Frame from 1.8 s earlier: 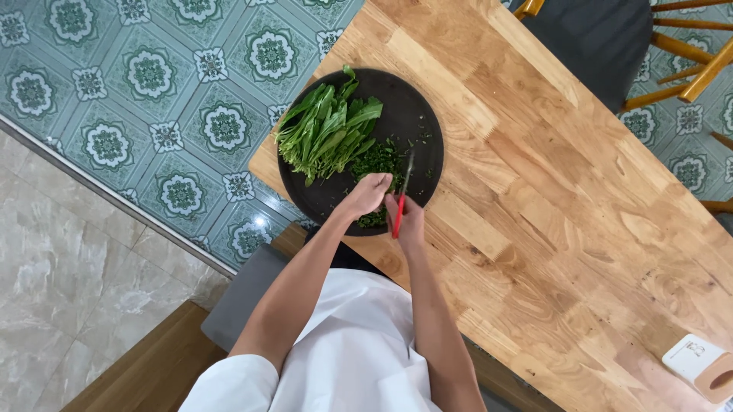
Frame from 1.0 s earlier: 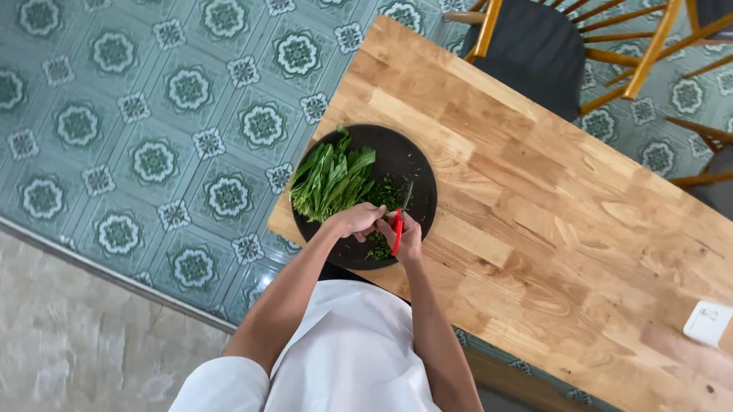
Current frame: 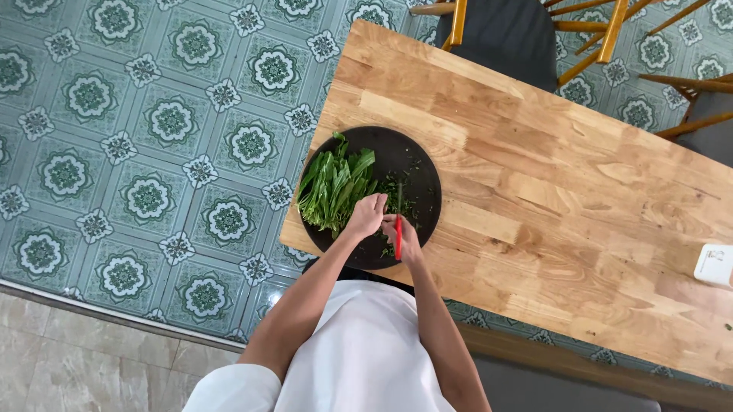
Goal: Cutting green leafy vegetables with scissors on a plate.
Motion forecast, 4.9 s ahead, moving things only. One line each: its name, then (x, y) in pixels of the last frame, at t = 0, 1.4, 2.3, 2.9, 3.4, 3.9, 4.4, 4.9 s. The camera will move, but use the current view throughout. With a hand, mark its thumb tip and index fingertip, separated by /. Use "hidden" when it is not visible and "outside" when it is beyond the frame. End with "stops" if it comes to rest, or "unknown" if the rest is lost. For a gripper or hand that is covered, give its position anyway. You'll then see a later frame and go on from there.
right hand: (384, 224)/(383, 218) (382, 224)/(380, 232) (386, 218)/(383, 236) (391, 214)/(384, 231) (386, 226)/(400, 226) (389, 221)/(403, 232) stops

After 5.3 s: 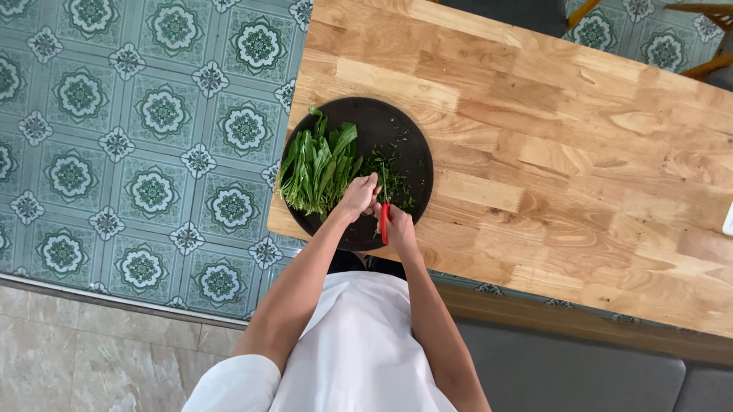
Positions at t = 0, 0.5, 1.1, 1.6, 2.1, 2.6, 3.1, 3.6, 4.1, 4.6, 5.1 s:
red-handled scissors: (385, 205) (384, 209) (383, 210) (382, 211) (381, 212) (384, 213) (404, 205) (390, 210) (383, 224) (390, 211) (400, 206)
small bunch of green leafy stems: (379, 185) (376, 183) (376, 185) (377, 184) (377, 186) (380, 189) (383, 214) (374, 222) (376, 224) stops
left hand: (373, 172)/(374, 193) (372, 172)/(370, 191) (373, 172)/(371, 195) (373, 170)/(372, 194) (374, 173)/(370, 197) (375, 176)/(375, 196) (380, 201)/(382, 223) (370, 209)/(370, 232) (374, 208)/(366, 239) (376, 212)/(380, 232) (379, 209)/(382, 227)
right hand: (375, 205)/(381, 221) (372, 212)/(388, 224) (372, 213)/(387, 227) (372, 212)/(387, 232) (371, 213)/(385, 231) (375, 216)/(380, 228) (384, 221)/(384, 207) (373, 229)/(374, 218) (375, 243)/(387, 229) (380, 226)/(385, 219) (384, 222)/(389, 217)

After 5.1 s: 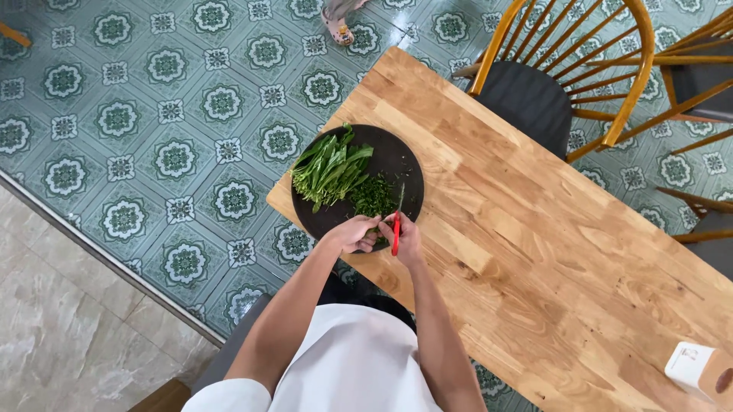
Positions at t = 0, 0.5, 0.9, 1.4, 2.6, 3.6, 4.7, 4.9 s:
red-handled scissors: (399, 216) (399, 222) (399, 219) (396, 211) (402, 207) (382, 215) (377, 218) (381, 222)
small bunch of green leafy stems: (376, 229) (373, 215) (378, 223) (374, 221) (381, 214) (378, 197) stops
left hand: (380, 215)/(377, 230) (371, 203)/(368, 218) (376, 210)/(380, 225) (375, 209)/(372, 225) (381, 201)/(392, 211) (379, 186)/(374, 202) stops
right hand: (380, 224)/(386, 223) (387, 221)/(385, 227) (382, 221)/(383, 217) (379, 215)/(380, 214) (386, 206)/(386, 208) (373, 212)/(372, 222) (369, 214)/(364, 232) (374, 216)/(368, 228)

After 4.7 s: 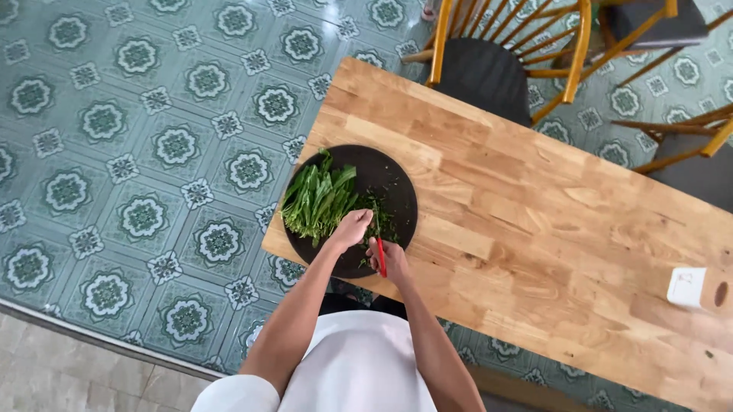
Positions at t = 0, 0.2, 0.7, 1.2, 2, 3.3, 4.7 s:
small bunch of green leafy stems: (371, 221) (374, 220) (375, 220) (377, 217) (379, 224) (382, 209) (374, 212)
left hand: (370, 210)/(369, 227) (373, 209)/(371, 228) (375, 209)/(369, 228) (377, 208)/(372, 226) (379, 211)/(375, 228) (383, 199)/(379, 215) (373, 201)/(372, 215)

